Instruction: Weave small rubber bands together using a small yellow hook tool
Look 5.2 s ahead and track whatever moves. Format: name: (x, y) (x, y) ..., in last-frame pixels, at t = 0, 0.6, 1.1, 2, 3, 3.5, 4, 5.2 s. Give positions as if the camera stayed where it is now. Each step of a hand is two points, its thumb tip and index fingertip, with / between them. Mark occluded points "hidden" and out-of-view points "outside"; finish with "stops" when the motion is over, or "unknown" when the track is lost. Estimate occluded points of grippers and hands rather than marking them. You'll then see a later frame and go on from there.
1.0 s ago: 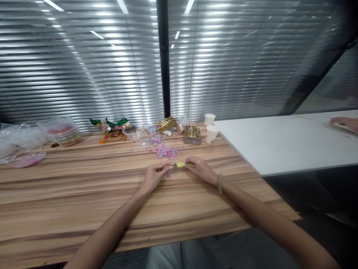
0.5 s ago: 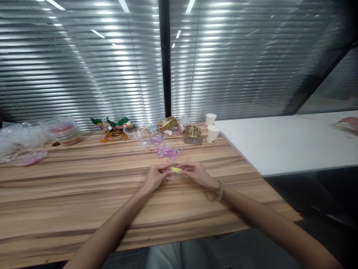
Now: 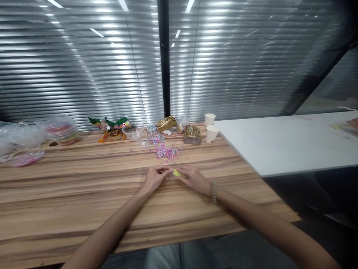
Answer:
small yellow hook tool: (176, 173) (174, 170) (178, 162) (175, 172) (178, 172) (182, 167) (189, 159) (185, 165)
left hand: (174, 170)/(174, 170) (175, 175)/(175, 166) (175, 171)/(177, 174) (172, 167)/(172, 171) (174, 171)/(174, 170) (181, 180)/(179, 176) (164, 167)/(166, 167) (176, 182)/(175, 177)
right hand: (176, 178)/(171, 170) (179, 174)/(174, 175) (180, 165)/(181, 174) (182, 174)/(175, 174) (177, 174)/(173, 174) (178, 171)/(176, 173) (185, 160)/(184, 164) (180, 168)/(180, 168)

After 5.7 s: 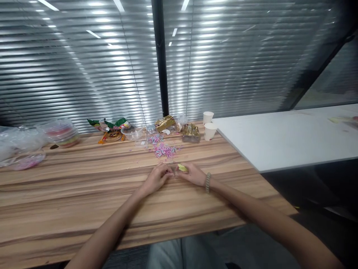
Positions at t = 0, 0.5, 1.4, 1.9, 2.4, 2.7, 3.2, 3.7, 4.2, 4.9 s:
small yellow hook tool: (182, 168) (182, 171) (185, 165) (186, 165) (184, 164) (185, 164) (181, 165) (175, 168) (174, 171) (177, 162)
left hand: (173, 174)/(173, 177) (174, 173)/(175, 175) (174, 171)/(175, 175) (177, 173)/(179, 175) (175, 172)/(174, 177) (172, 165)/(175, 169) (173, 168)/(175, 164) (174, 174)/(174, 162) (177, 179)/(178, 172) (174, 173)/(177, 173)
right hand: (176, 174)/(175, 172) (175, 176)/(176, 177) (176, 170)/(175, 172) (176, 170)/(176, 173) (175, 169)/(176, 171) (176, 166)/(178, 168) (176, 168)/(175, 168) (176, 170)/(179, 177) (175, 172)/(178, 180) (178, 164)/(179, 170)

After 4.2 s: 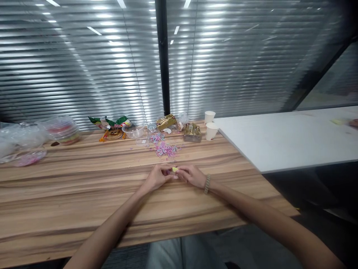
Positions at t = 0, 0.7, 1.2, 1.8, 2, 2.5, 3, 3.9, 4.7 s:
small yellow hook tool: (175, 170) (178, 160) (177, 162) (175, 171) (171, 178) (176, 167) stops
woven rubber band chain: (173, 176) (174, 168) (172, 173) stops
left hand: (178, 177)/(179, 171) (176, 172)/(178, 172) (174, 166)/(174, 173) (175, 165)/(175, 168) (172, 164)/(172, 159) (173, 165)/(175, 162) (176, 170)/(174, 165) (175, 169)/(175, 165) (177, 172)/(174, 174)
right hand: (177, 170)/(180, 179) (180, 162)/(181, 168) (179, 166)/(179, 172) (179, 172)/(174, 173) (176, 177)/(171, 179) (178, 168)/(180, 177) (178, 171)/(174, 169) (179, 167)/(176, 165) (181, 168)/(179, 169)

